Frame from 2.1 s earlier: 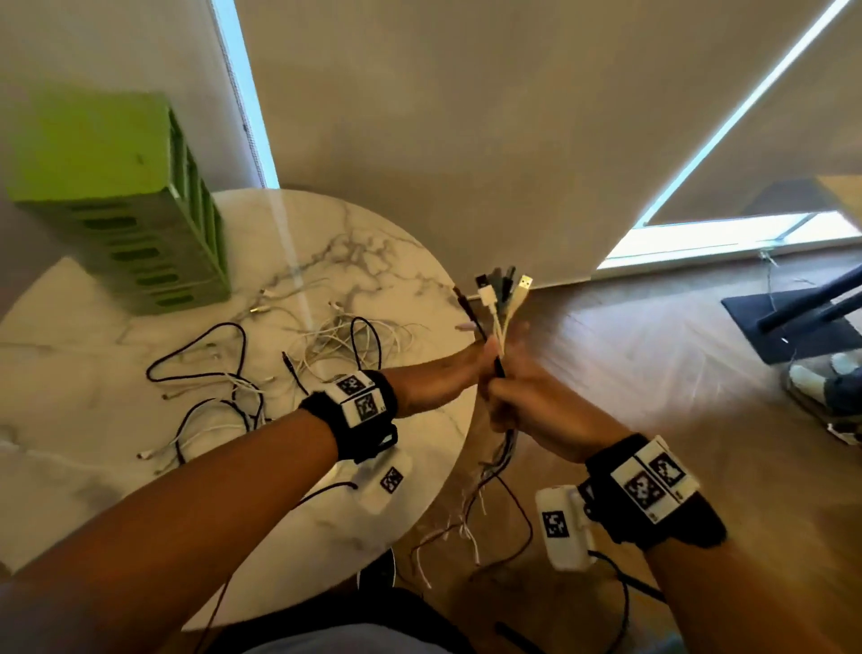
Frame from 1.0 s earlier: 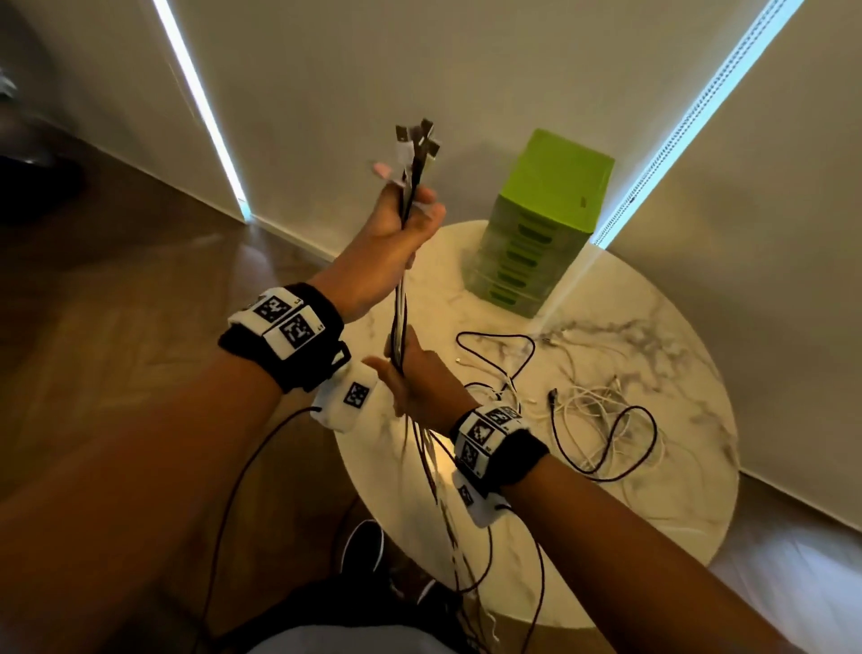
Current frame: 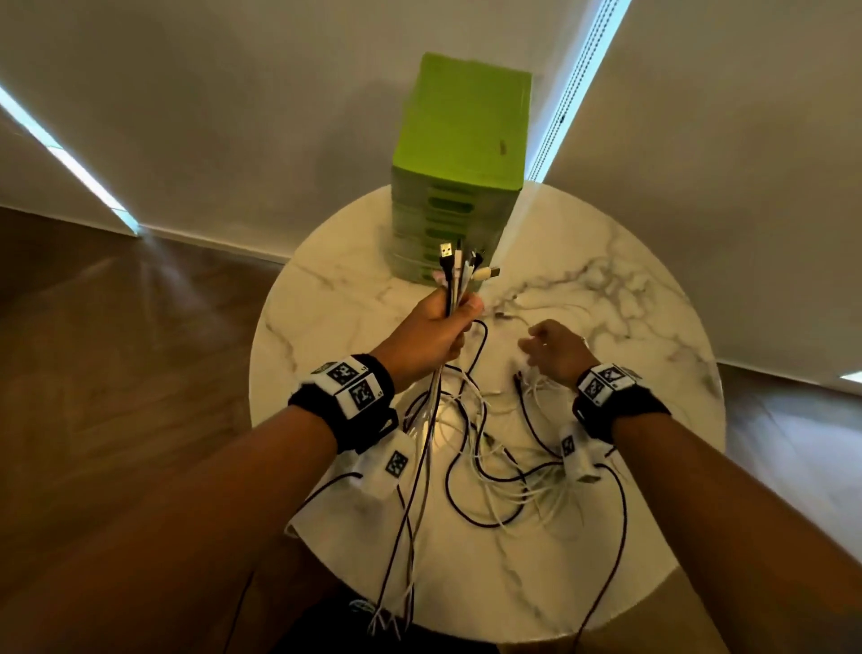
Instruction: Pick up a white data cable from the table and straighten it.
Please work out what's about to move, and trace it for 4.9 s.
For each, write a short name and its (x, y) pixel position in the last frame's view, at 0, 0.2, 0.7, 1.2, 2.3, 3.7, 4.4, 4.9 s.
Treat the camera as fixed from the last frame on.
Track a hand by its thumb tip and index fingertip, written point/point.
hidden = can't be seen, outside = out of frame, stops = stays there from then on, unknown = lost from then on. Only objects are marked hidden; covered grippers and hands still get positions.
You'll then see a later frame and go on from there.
bundle of black and white cables: (435, 391) (444, 385) (448, 388) (502, 413) (490, 394) (485, 412) (436, 387) (468, 420)
white data cable: (536, 326) (533, 330) (556, 287) (559, 328) (596, 380) (601, 350) (544, 355) (595, 374)
left hand: (475, 302)/(471, 312) (479, 304)/(477, 314) (478, 308)/(474, 316) (547, 322)/(536, 328) (533, 235)/(526, 263) (548, 328)/(554, 309) (476, 220)/(495, 229) (540, 282)/(552, 262)
right hand: (516, 342)/(528, 341) (523, 337)/(542, 332) (557, 270)/(560, 277) (561, 331)/(561, 350) (605, 386)/(596, 418) (600, 339)/(588, 381) (568, 388)/(567, 418) (615, 319)/(592, 310)

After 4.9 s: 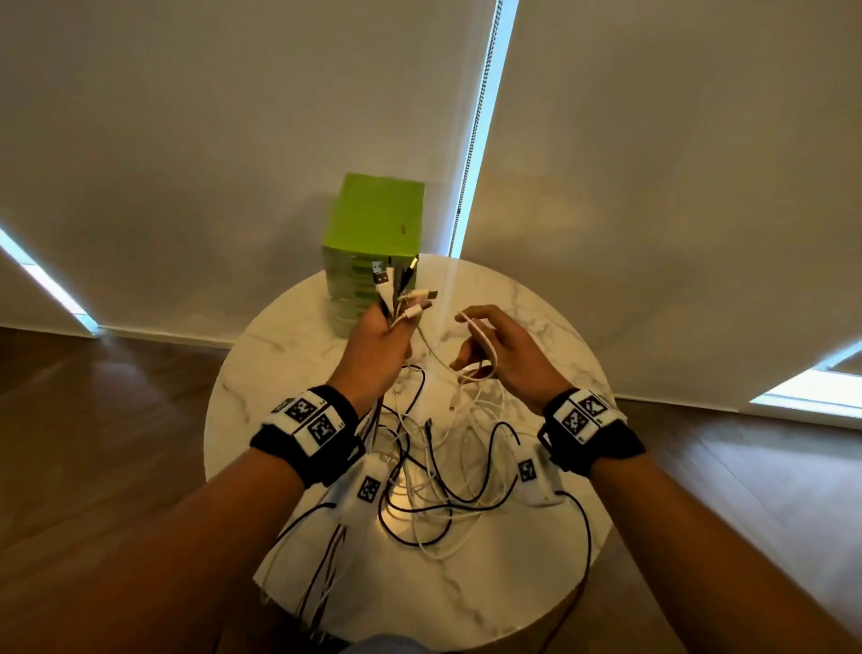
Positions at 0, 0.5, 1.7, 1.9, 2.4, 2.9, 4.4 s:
bundle of black and white cables: (377, 411) (514, 428) (571, 481) (570, 482) (542, 453) (570, 480) (730, 535)
white data cable: (465, 367) (590, 441) (649, 557) (604, 474) (661, 479) hidden hidden
left hand: (415, 305)/(423, 292) (570, 328)/(572, 327) (621, 394)/(621, 417) (628, 400)/(626, 424) (577, 360)/(585, 378) (631, 383)/(620, 402) (697, 559)/(662, 520)
right hand: (472, 327)/(460, 325) (622, 479)/(616, 488) (666, 600)/(664, 584) (598, 525)/(621, 469) (672, 498)/(653, 492) (554, 449)/(559, 406) (789, 524)/(816, 565)

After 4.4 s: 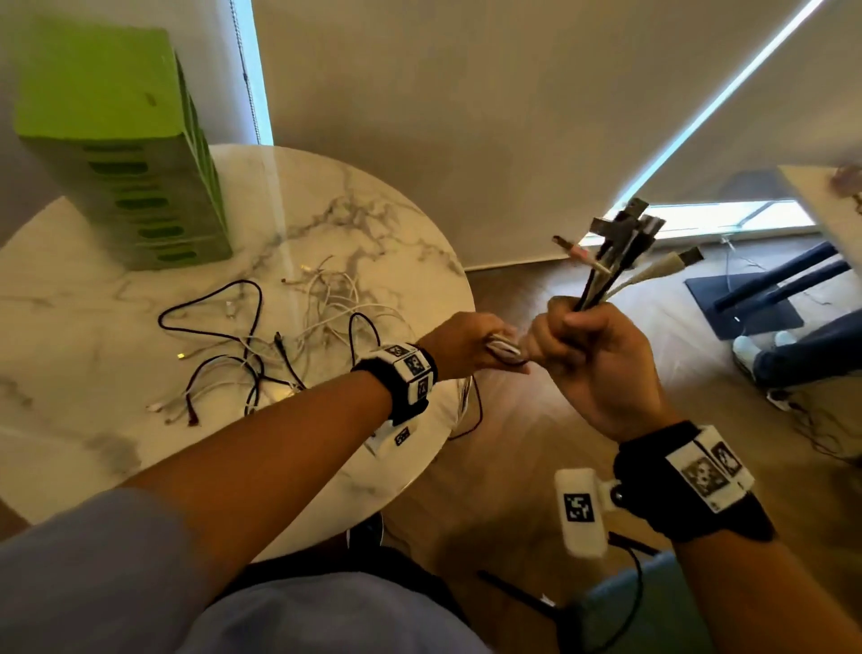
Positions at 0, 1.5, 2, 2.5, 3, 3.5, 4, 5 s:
bundle of black and white cables: (539, 344) (278, 302) (254, 311) (245, 332) (254, 315) (239, 311) (169, 324) (154, 330)
white data cable: (327, 290) (327, 290) (327, 290) (310, 267) (269, 251) (256, 299) (316, 297) (298, 289)
left hand: (524, 373)/(498, 352) (225, 175)/(224, 193) (240, 221)/(224, 236) (234, 249)/(225, 267) (243, 229)/(236, 244) (192, 214)/(222, 250) (53, 165)/(85, 220) (87, 173)/(121, 221)
right hand: (568, 315)/(587, 341) (314, 404)/(314, 358) (312, 261)/(315, 255) (309, 248)/(304, 250) (267, 244)/(269, 253) (247, 292)/(267, 346) (344, 280)/(368, 311) (319, 284)/(350, 319)

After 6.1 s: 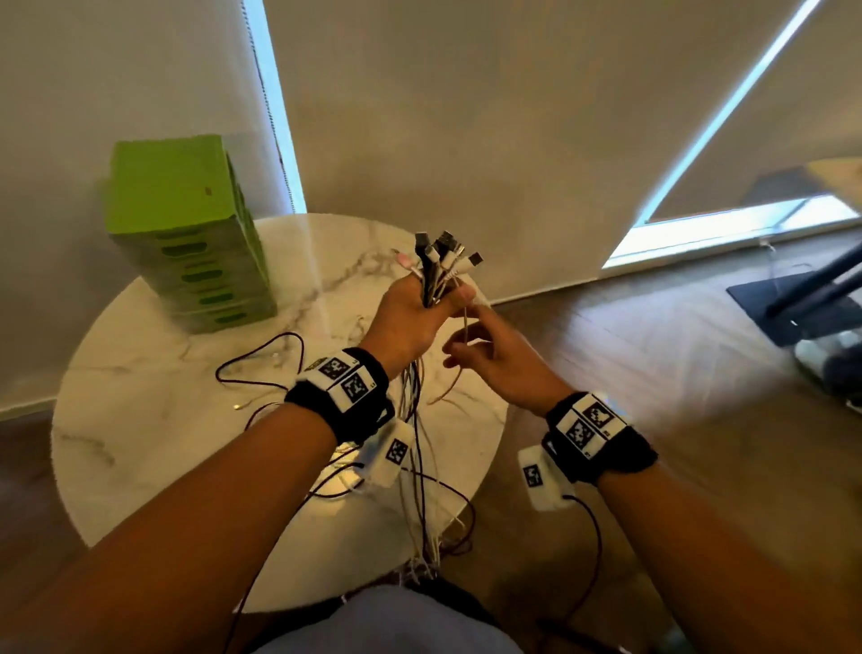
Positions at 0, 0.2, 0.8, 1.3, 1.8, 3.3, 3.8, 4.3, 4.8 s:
bundle of black and white cables: (414, 384) (436, 396) (451, 396) (431, 388) (472, 394) (304, 396) (296, 409) (306, 406) (304, 399)
white data cable: (463, 344) (523, 342) (469, 392) (514, 364) hidden hidden hidden hidden hidden
white data cable: (375, 370) (375, 370) (375, 370) (375, 370) (375, 370) (375, 370) (367, 386) (359, 321) (312, 350)
left hand: (465, 285)/(462, 297) (499, 290)/(483, 318) (472, 284)/(471, 322) (440, 279)/(440, 314) (504, 290)/(496, 329) (284, 303)/(269, 325) (285, 321)/(270, 347) (288, 321)/(274, 341) (295, 310)/(289, 332)
right hand: (451, 345)/(447, 315) (529, 347)/(509, 338) (457, 401)/(455, 361) (526, 354)/(514, 354) (454, 425)/(457, 363) (376, 411)/(381, 424) (361, 426)/(376, 421) (359, 334)/(365, 336) (305, 352)/(304, 352)

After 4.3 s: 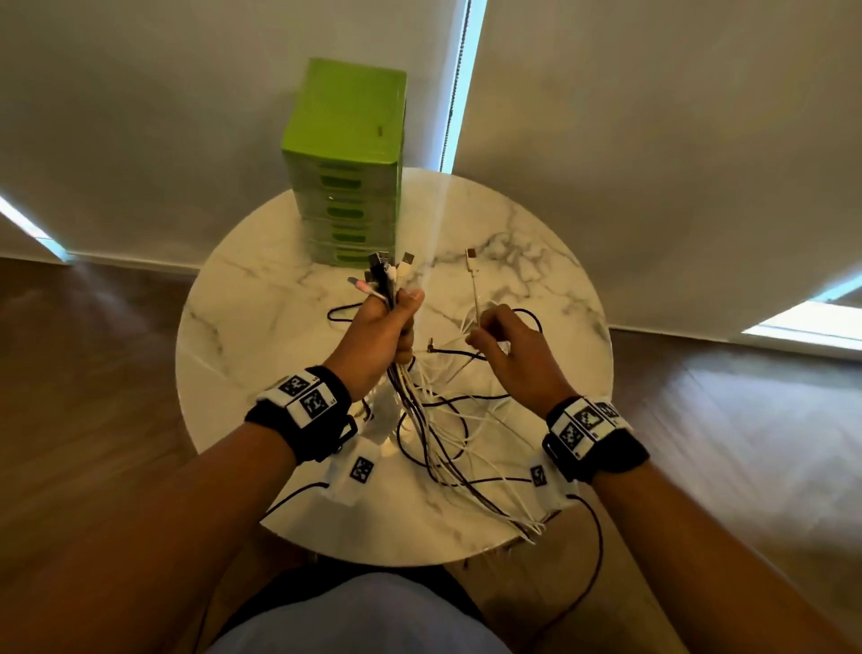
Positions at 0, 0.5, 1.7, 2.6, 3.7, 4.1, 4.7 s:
bundle of black and white cables: (404, 387) (407, 383) (356, 387) (325, 348) (302, 362) (427, 382) (541, 425)
white data cable: (477, 313) (424, 331) (390, 304) (426, 331) (423, 282) (479, 324) (659, 420)
left hand: (416, 295)/(398, 312) (430, 289)/(416, 310) (358, 259)/(380, 300) (307, 201)/(319, 236) (283, 199)/(299, 217) (464, 258)/(459, 281) (630, 295)/(616, 324)
right hand: (477, 332)/(483, 336) (424, 335)/(422, 334) (389, 312)/(389, 335) (458, 341)/(465, 363) (454, 337)/(449, 356) (506, 385)/(532, 319) (654, 450)/(649, 450)

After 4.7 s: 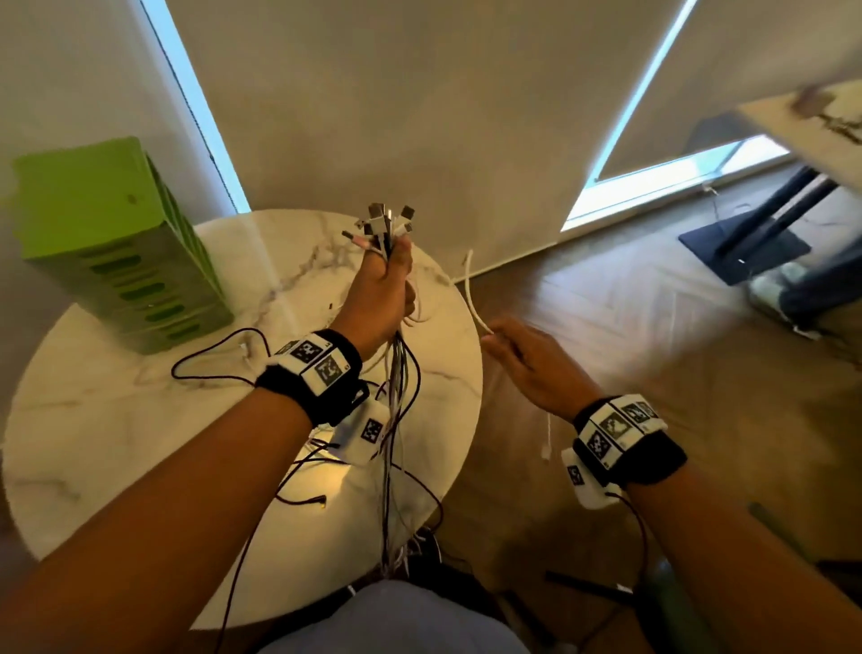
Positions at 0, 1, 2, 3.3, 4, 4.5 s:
bundle of black and white cables: (397, 371) (415, 374) (490, 336) (610, 347) (492, 326) (394, 310)
left hand: (402, 236)/(406, 263) (404, 258)/(411, 282) (524, 298)/(518, 279) (585, 316)/(581, 297) (510, 245)/(505, 262) (359, 209)/(355, 219)
right hand: (483, 340)/(481, 342) (485, 326)/(482, 333) (468, 334)/(467, 347) (586, 314)/(577, 299) (506, 377)/(527, 398) (421, 437)/(430, 384)

